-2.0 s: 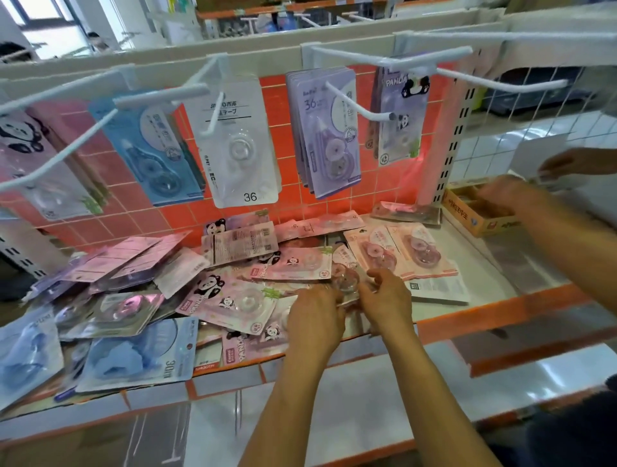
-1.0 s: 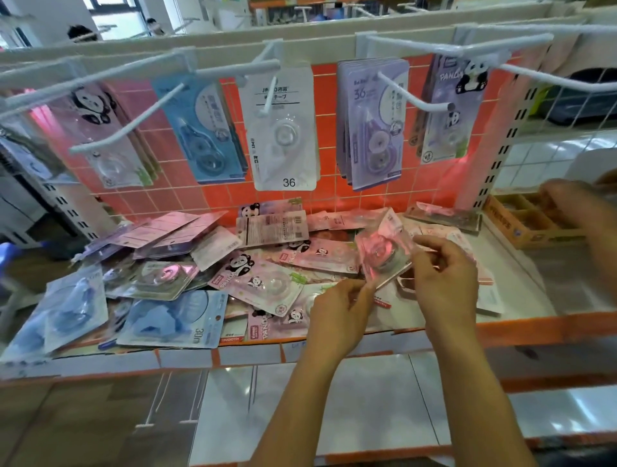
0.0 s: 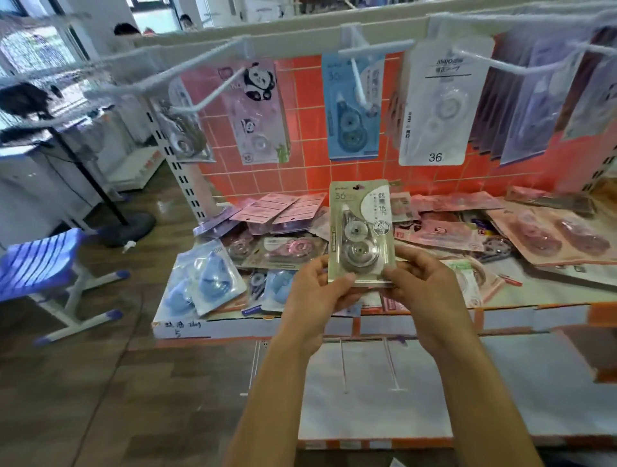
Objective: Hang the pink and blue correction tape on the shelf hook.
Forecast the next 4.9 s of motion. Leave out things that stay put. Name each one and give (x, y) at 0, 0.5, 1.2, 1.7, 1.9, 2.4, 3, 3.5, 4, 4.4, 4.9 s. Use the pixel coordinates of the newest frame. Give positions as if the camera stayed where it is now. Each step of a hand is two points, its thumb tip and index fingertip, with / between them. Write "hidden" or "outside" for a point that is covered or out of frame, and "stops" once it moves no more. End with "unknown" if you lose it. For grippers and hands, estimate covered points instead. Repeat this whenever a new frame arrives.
gray correction tape pack: (361, 233) (387, 244) (412, 301) (265, 268) (221, 250) (120, 208) (97, 187) (163, 145) (182, 125) stops
left hand: (353, 275)/(350, 258) (349, 300)/(364, 279) (370, 359)/(394, 352) (241, 328)/(248, 326) (201, 306)/(207, 306) (116, 273)/(120, 259) (91, 258)/(83, 240) (151, 193)/(157, 190) (166, 165)/(169, 167) (182, 195)/(185, 192) (284, 224)/(282, 214)
right hand: (382, 263)/(384, 244) (416, 240)/(398, 241) (463, 260)/(454, 263) (291, 222)/(278, 218) (237, 200)/(222, 199) (98, 150)/(93, 166) (66, 121)/(84, 140) (148, 87)/(164, 101) (174, 75)/(189, 88) (201, 141)/(212, 156) (299, 225)/(299, 225)

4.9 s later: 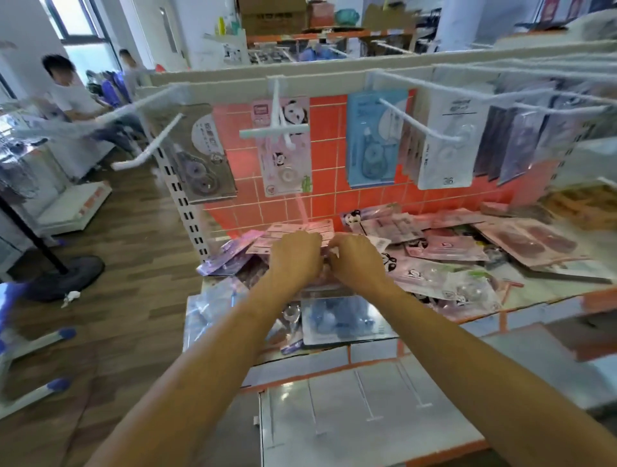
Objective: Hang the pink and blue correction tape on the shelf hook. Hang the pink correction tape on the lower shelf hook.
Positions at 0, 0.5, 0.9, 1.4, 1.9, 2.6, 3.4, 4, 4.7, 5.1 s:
pink correction tape pack: (516, 241) (516, 241) (516, 241) (508, 237) (513, 238) (500, 263) (481, 385) (439, 424) (414, 409) (416, 405)
left hand: (318, 252)/(312, 242) (436, 245)/(433, 236) (508, 263)/(504, 254) (518, 272)/(513, 264) (522, 258)/(542, 260) (501, 297)/(520, 281) (487, 421)/(478, 403) (447, 441)/(438, 431) (415, 423)/(416, 412) (423, 422)/(421, 411)
right hand: (334, 252)/(331, 252) (446, 250)/(437, 238) (533, 266)/(526, 240) (535, 262)/(536, 246) (536, 256)/(534, 266) (528, 248)/(524, 241) (506, 358)/(510, 352) (451, 396)/(451, 397) (427, 406)/(424, 405) (429, 397)/(424, 392)

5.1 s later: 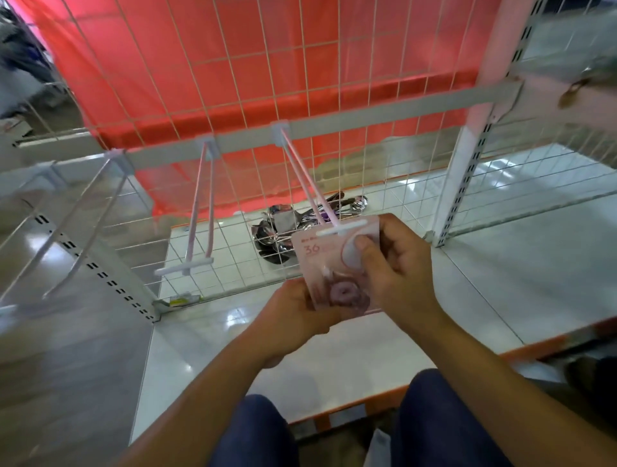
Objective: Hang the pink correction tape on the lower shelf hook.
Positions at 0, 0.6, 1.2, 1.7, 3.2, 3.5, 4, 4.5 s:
gray correction tape pack: (378, 450) (378, 450) hidden hidden outside outside outside (389, 447)
pink correction tape pack: (340, 270) (326, 263) (296, 183) stops
left hand: (357, 307)/(356, 286) (336, 293)/(333, 271) (301, 203)/(292, 201) (293, 223)/(273, 217) outside/(365, 442) outside outside outside
right hand: (361, 233)/(349, 227) (344, 230)/(339, 230) (307, 155)/(312, 162) (319, 203)/(325, 203) outside/(404, 457) outside outside (383, 459)/(381, 459)

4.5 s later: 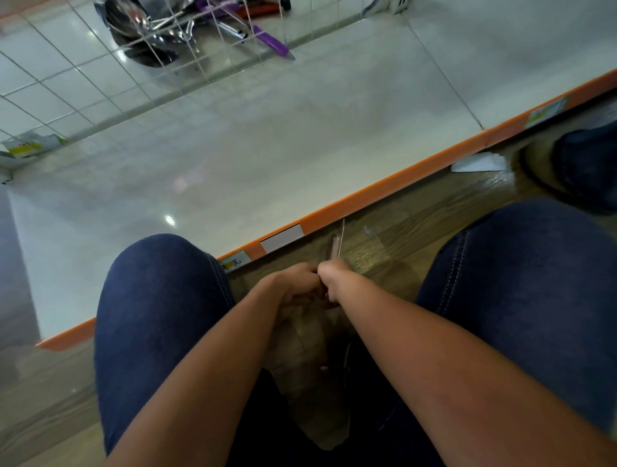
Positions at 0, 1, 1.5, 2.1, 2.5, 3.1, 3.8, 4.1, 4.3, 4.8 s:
gray correction tape pack: (335, 255) (304, 200) (236, 146) outside hidden hidden hidden hidden hidden hidden
left hand: (321, 291)/(332, 284) (252, 203)/(255, 200) (209, 194)/(190, 161) unknown
right hand: (324, 266)/(324, 266) (324, 199)/(333, 188) (245, 101)/(247, 102) unknown

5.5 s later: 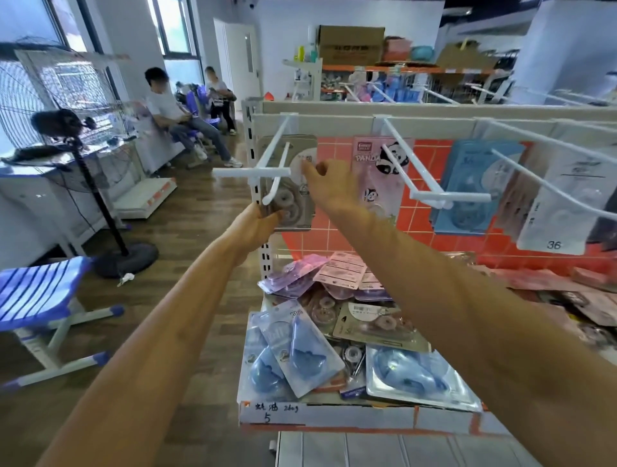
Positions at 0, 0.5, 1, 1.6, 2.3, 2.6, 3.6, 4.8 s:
pink correction tape pack: hidden outside outside outside outside outside (512, 325) (561, 431)
left hand: (285, 211)/(290, 212) (346, 277)/(332, 264) (491, 302)/(490, 287) outside outside outside (526, 343)/(537, 338) (576, 444)/(595, 445)
right hand: (304, 159)/(310, 183) (363, 268)/(365, 260) (513, 302)/(494, 282) outside outside outside (566, 318)/(566, 297) outside

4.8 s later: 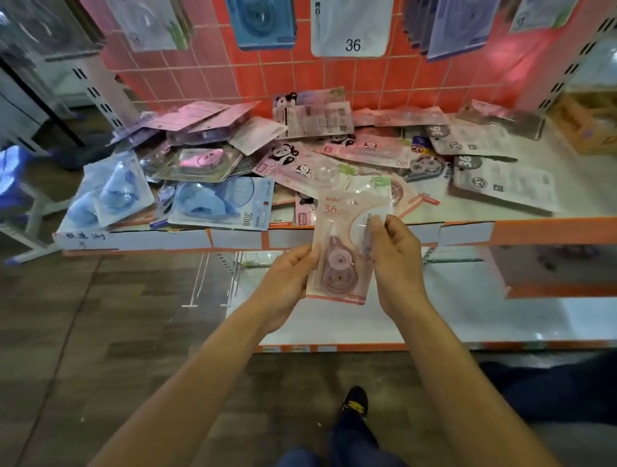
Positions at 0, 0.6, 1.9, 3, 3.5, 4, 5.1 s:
pink correction tape pack: (349, 246) (313, 333) (327, 313) (325, 272) (324, 240) stops
left hand: (319, 246)/(337, 245) (295, 334)/(307, 336) (316, 312)/(324, 311) (317, 274)/(322, 278) unknown
right hand: (371, 214)/(358, 223) (333, 306)/(323, 313) (333, 296)/(333, 297) (328, 264)/(328, 260) (326, 223)/(334, 215) (333, 251)/(342, 245) (332, 319)/(335, 304)

